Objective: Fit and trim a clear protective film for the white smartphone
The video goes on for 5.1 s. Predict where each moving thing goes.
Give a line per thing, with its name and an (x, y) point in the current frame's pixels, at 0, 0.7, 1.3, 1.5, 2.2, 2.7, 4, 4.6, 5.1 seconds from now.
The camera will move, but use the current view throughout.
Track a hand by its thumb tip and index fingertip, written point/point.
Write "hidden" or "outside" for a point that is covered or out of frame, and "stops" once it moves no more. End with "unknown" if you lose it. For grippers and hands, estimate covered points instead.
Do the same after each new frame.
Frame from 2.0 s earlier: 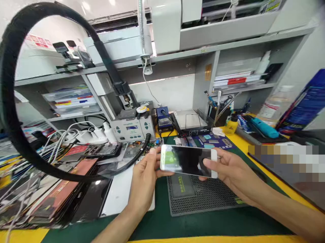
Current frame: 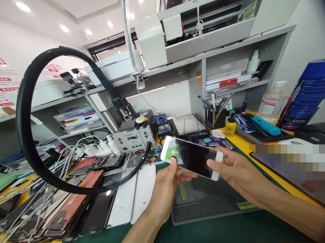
white smartphone: (192, 158) (191, 160) (193, 160) (193, 161) (193, 165) (193, 167) (189, 177) stops
left hand: (175, 156)/(197, 175) (160, 155)/(190, 180) (169, 165)/(169, 158) (165, 162)/(168, 161) (166, 165)/(168, 161) (164, 163)/(170, 157) (162, 162)/(165, 176) (165, 165)/(169, 164) (161, 161)/(169, 170)
right hand: (208, 162)/(202, 148) (208, 164)/(202, 155) (209, 162)/(204, 150) (208, 166)/(204, 153) (207, 168)/(204, 160) (208, 167)/(207, 163) (202, 178)/(208, 175) (203, 176)/(205, 170) (202, 175)/(209, 176)

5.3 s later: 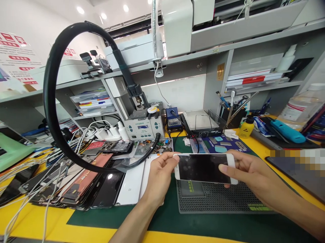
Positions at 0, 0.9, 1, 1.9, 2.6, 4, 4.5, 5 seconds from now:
white smartphone: (205, 168) (202, 171) (201, 172) (204, 169) (207, 172) (197, 156) (203, 161) (205, 165)
left hand: (178, 154)/(182, 157) (188, 157)/(178, 164) (190, 156)/(178, 163) (200, 164)/(196, 160) (204, 169)/(198, 163) (187, 154)/(188, 152) (195, 158)/(196, 154) (197, 161)/(193, 155)
right hand: (218, 169)/(217, 165) (213, 173)/(215, 172) (213, 173)/(216, 171) (217, 159)/(214, 157) (214, 157)/(215, 157) (190, 187)/(198, 179) (193, 185)/(197, 182) (208, 186)/(205, 171)

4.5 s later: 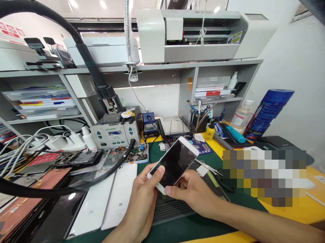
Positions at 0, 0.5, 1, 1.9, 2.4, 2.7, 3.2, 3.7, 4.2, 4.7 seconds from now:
white smartphone: (173, 165) (175, 169) (177, 172) (178, 173) (177, 173) (176, 173) (162, 170) (161, 169) stops
left hand: (165, 163)/(167, 159) (167, 166)/(165, 160) (170, 169)/(166, 161) (170, 170)/(166, 164) (169, 170)/(163, 163) (169, 169)/(162, 164) (154, 159)/(153, 155) (153, 161)/(151, 163) (155, 160)/(151, 160) (153, 160)/(151, 162)
right hand: (164, 192)/(168, 188) (175, 190)/(174, 175) (189, 179)/(190, 170) (186, 164)/(193, 174) (195, 156)/(195, 176) (198, 156)/(197, 178) (182, 171)/(181, 177) (193, 153)/(182, 178) (188, 153)/(177, 177) (188, 155)/(180, 179)

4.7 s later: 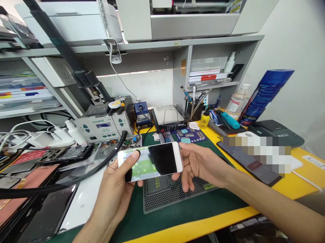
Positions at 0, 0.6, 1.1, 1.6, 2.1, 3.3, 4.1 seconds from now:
white smartphone: (150, 162) (149, 162) (148, 161) (145, 159) (149, 153) (107, 162) (99, 162)
black-handled scissors: (221, 160) (221, 160) (221, 160) (221, 160) (221, 160) hidden (158, 190)
left hand: (141, 151)/(141, 153) (141, 151)/(140, 154) (140, 151)/(138, 153) (138, 149)/(135, 153) (141, 153)/(142, 152) (129, 157)/(138, 157) (123, 160)/(130, 156)
right hand: (180, 144)/(172, 168) (179, 144)/(172, 169) (181, 147)/(172, 169) (180, 154)/(169, 166) (169, 155)/(170, 163) unknown

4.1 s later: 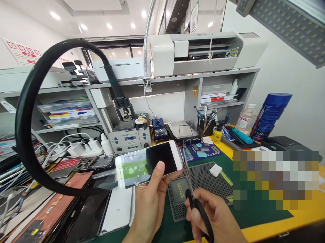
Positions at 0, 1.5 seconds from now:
right hand: (188, 206)/(188, 209) (178, 211)/(186, 213)

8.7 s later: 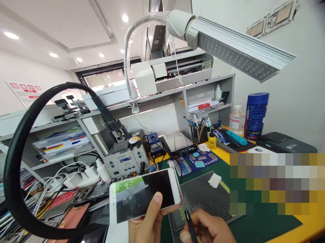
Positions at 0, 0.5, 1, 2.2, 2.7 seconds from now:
white smartphone: (145, 196) (147, 196) (147, 196) (151, 203) (157, 205)
black-handled scissors: hidden hidden (195, 198) (228, 195) (228, 190)
left hand: (167, 192)/(157, 183) (171, 195)/(160, 186) (168, 193)/(161, 193) (158, 214)/(148, 212) (162, 219)/(144, 218)

